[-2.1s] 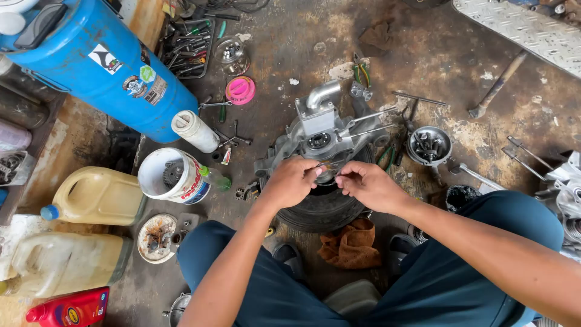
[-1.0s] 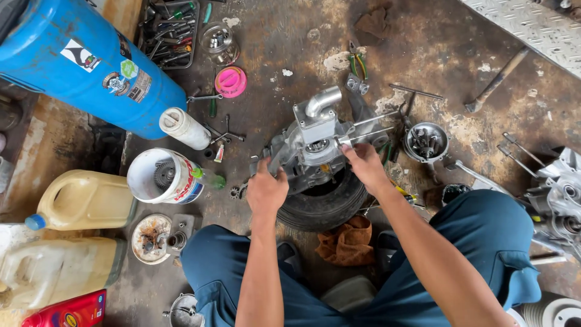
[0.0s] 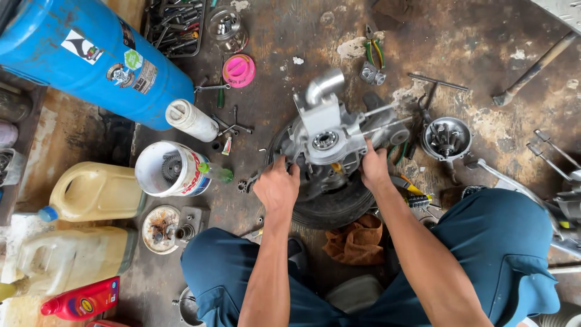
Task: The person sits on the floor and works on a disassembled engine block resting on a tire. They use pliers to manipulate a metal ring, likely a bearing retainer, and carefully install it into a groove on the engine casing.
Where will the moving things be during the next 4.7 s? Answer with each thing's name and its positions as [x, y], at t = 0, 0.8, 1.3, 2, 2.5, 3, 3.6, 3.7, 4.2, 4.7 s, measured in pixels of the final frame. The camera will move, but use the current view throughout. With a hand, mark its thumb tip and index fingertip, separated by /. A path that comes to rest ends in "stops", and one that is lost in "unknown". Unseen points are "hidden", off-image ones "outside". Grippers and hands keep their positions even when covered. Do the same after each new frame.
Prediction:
silver engine crankcase half: [327, 148] [343, 145] [342, 145] [342, 146] [349, 144] [347, 144] [351, 148] [351, 148] [355, 156] [344, 148]
left hand: [290, 166]/[282, 157] [308, 151]/[301, 147] [307, 150]/[299, 145] [308, 149]/[299, 144] [312, 148]/[304, 140] [311, 147]/[306, 140] [313, 152]/[306, 145] [314, 154]/[305, 146] [320, 159]/[312, 152] [311, 154]/[305, 151]
right hand: [363, 134]/[368, 147] [393, 147]/[409, 171] [383, 141]/[403, 168] [383, 141]/[398, 166] [389, 144]/[398, 161] [383, 144]/[397, 166] [391, 144]/[393, 159] [392, 149]/[396, 166] [387, 157]/[391, 176] [384, 141]/[399, 161]

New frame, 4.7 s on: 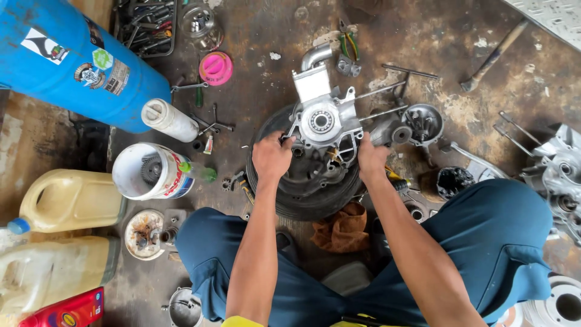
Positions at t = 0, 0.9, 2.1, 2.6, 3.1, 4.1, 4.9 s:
silver engine crankcase half: [324, 133] [336, 122] [329, 126] [334, 127] stops
left hand: [292, 140]/[286, 138] [305, 131]/[298, 126] [300, 139]/[291, 136] [300, 140]/[292, 133] [292, 133]/[286, 142] [370, 150]/[374, 148] [356, 149]/[358, 146]
right hand: [362, 123]/[378, 143] [384, 117]/[402, 133] [369, 123]/[383, 131] [371, 124]/[376, 134] [415, 118]/[410, 126] [395, 158]/[396, 159] [393, 164]/[394, 165]

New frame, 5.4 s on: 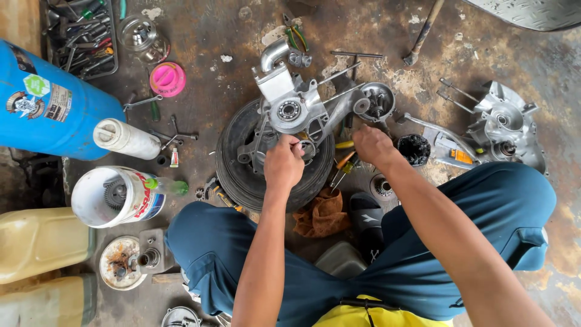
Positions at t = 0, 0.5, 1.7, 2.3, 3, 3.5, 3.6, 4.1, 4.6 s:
orange-handled pliers: [346, 159] [330, 154] [315, 168] [325, 162] [281, 165] [104, 279] [105, 288] [127, 254] [150, 231]
large thin metal ring: hidden hidden hidden hidden [188, 171] [85, 326] [93, 326] [111, 279] [131, 250]
left hand: [298, 147]/[299, 147] [276, 138]/[279, 135] [268, 144]/[268, 140] [273, 135]/[274, 130] [176, 184]/[177, 181] outside outside outside [134, 304]/[133, 303]
right hand: [359, 127]/[365, 138] [353, 157]/[346, 151] [324, 171]/[306, 168] [334, 168]/[320, 154] [268, 183]/[262, 170] [115, 295]/[105, 293] [114, 304]/[105, 302] [126, 269]/[121, 269] [147, 241]/[144, 240]

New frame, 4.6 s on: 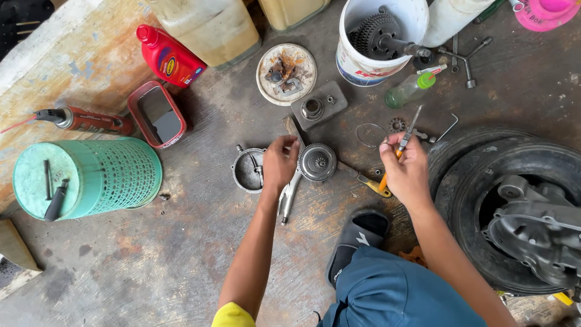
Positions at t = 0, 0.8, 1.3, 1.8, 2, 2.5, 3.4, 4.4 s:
orange-handled pliers: [400, 151] [397, 150] [389, 153] [387, 153] [387, 153] [389, 155] [389, 157] [356, 140]
large thin metal ring: [370, 135] [370, 137] [364, 141] [363, 141] [362, 141] [366, 142] [367, 143] [335, 132]
dark metal snap ring: [311, 110] [311, 110] [311, 110] [311, 110] [311, 110] [313, 116] [300, 93] [292, 118]
short metal sleeve: [311, 107] [293, 113] [295, 138] [297, 140] [298, 141] stops
small metal ring: hidden [317, 112] [317, 112] [317, 112] [317, 112] [314, 114] [328, 98] [328, 98]
left hand: [298, 144]/[296, 140] [304, 121]/[292, 103] [305, 146]/[295, 131] [303, 123]/[295, 117] [315, 116]/[308, 106] [305, 111]/[303, 110] [318, 98]/[312, 98] [307, 126]/[285, 104]
right hand: [385, 149]/[386, 146] [381, 150]/[383, 148] [373, 153]/[376, 152] [372, 152]/[374, 151] [372, 153]/[374, 152] [374, 153]/[376, 153] [374, 155]/[377, 154] [341, 140]/[343, 139]

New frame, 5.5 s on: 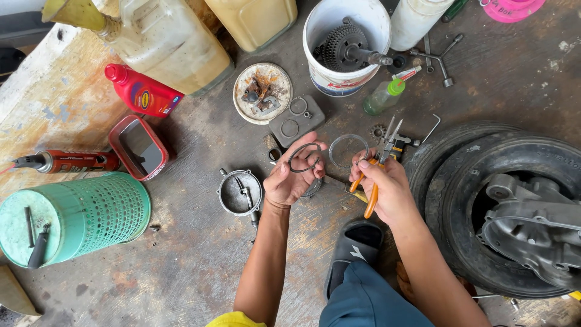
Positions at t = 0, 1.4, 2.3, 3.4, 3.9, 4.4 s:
orange-handled pliers: [379, 165] [364, 168] stops
large thin metal ring: [349, 152] [336, 156] stops
dark metal snap ring: [306, 158] [336, 168] [405, 209] [393, 227] [397, 233] [400, 238]
left hand: [284, 166]/[314, 133] [314, 150]/[320, 147] [374, 197]/[385, 201] [351, 181]/[372, 198] [357, 200]/[369, 203] [371, 210]/[384, 215]
right hand: [362, 165]/[361, 159] [361, 159]/[356, 149] [423, 211]/[423, 201] [412, 221]/[413, 225] [417, 229]/[415, 230] [414, 225]/[408, 229]

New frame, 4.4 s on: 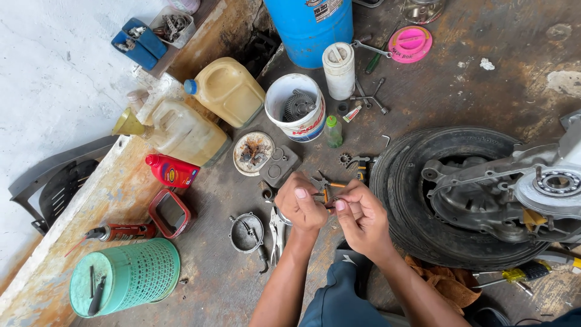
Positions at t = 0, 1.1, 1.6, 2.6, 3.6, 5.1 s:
dark metal snap ring: [327, 205] [348, 190] [346, 192] [342, 184] hidden [333, 208]
left hand: [297, 188]/[317, 196] [332, 187]/[335, 185] [330, 192]/[336, 187] [329, 175]/[341, 185] [357, 182]/[341, 211] [309, 197]/[341, 203]
right hand: [342, 200]/[340, 204] [365, 188]/[361, 188] [365, 188]/[359, 187] [355, 186]/[333, 190] [360, 185]/[348, 202] [350, 202]/[333, 188]

